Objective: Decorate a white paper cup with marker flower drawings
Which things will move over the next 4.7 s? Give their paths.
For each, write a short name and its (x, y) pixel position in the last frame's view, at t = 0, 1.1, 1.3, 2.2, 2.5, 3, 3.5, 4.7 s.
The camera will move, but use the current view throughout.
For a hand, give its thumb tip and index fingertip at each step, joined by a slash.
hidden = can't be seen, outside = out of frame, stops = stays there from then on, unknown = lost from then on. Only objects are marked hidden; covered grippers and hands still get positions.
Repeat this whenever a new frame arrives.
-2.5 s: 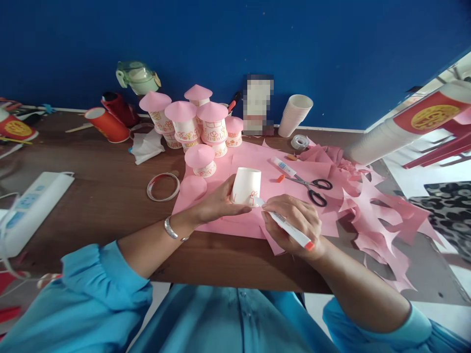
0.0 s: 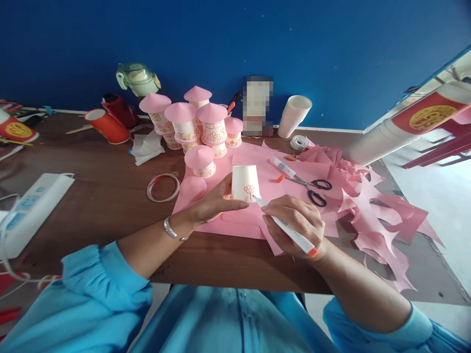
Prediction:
white marker with red end: (288, 228) (287, 221) (287, 221) (292, 203) (281, 200) (288, 215) (287, 222) (281, 223)
right hand: (268, 212)/(262, 212) (270, 206)/(264, 208) (270, 207)/(264, 208) (277, 198)/(274, 188) (266, 199)/(266, 187) (271, 208)/(264, 195) (269, 210)/(267, 209) (265, 211)/(262, 213)

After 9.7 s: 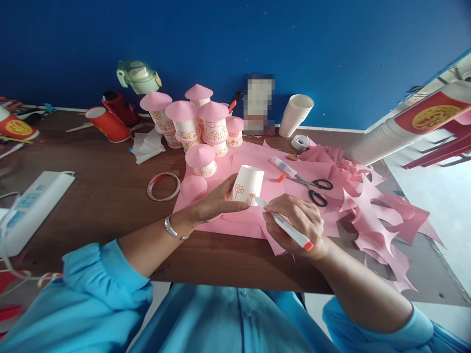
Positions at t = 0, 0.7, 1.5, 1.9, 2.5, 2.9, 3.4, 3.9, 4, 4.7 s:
left hand: (254, 206)/(256, 182) (254, 207)/(258, 182) (252, 206)/(255, 181) (253, 206)/(256, 181) (253, 204)/(256, 183) (252, 204)/(254, 181) (249, 202)/(253, 176) (245, 196)/(252, 179) stops
right hand: (268, 209)/(265, 213) (270, 207)/(268, 210) (272, 206)/(269, 209) (272, 206)/(268, 208) (273, 213)/(269, 215) (270, 213)/(266, 214) (271, 213)/(267, 212) (266, 211)/(263, 204) (265, 212)/(261, 205) (274, 209)/(271, 209)

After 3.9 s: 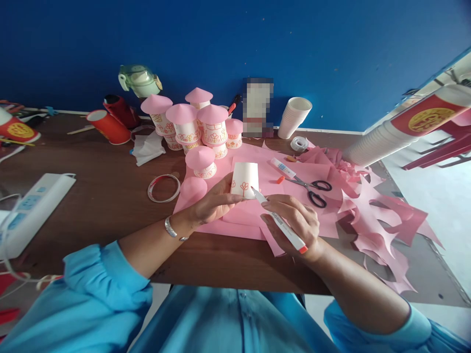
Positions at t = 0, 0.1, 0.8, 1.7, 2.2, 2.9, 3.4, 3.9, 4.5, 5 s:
white marker with red end: (280, 222) (278, 221) (290, 223) (284, 224) stops
left hand: (245, 198)/(251, 181) (245, 199)/(251, 182) (246, 200)/(256, 181) (248, 203)/(257, 187) (246, 203)/(254, 190) (248, 204)/(255, 189) (247, 203)/(256, 186) (249, 202)/(258, 185) (250, 205)/(258, 190) (250, 205)/(256, 189)
right hand: (265, 212)/(262, 206) (264, 214)/(260, 206) (273, 211)/(270, 210) (267, 212)/(264, 211) stops

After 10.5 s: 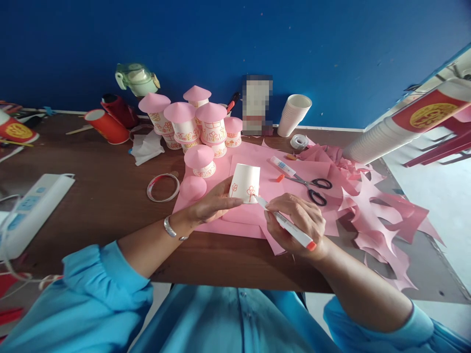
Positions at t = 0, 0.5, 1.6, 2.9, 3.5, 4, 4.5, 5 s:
white marker with red end: (287, 224) (295, 225) (280, 200) (276, 210) (288, 220) stops
right hand: (270, 210)/(266, 213) (275, 210)/(271, 212) (265, 199)/(264, 196) (265, 211)/(256, 203) (271, 211)/(268, 209) stops

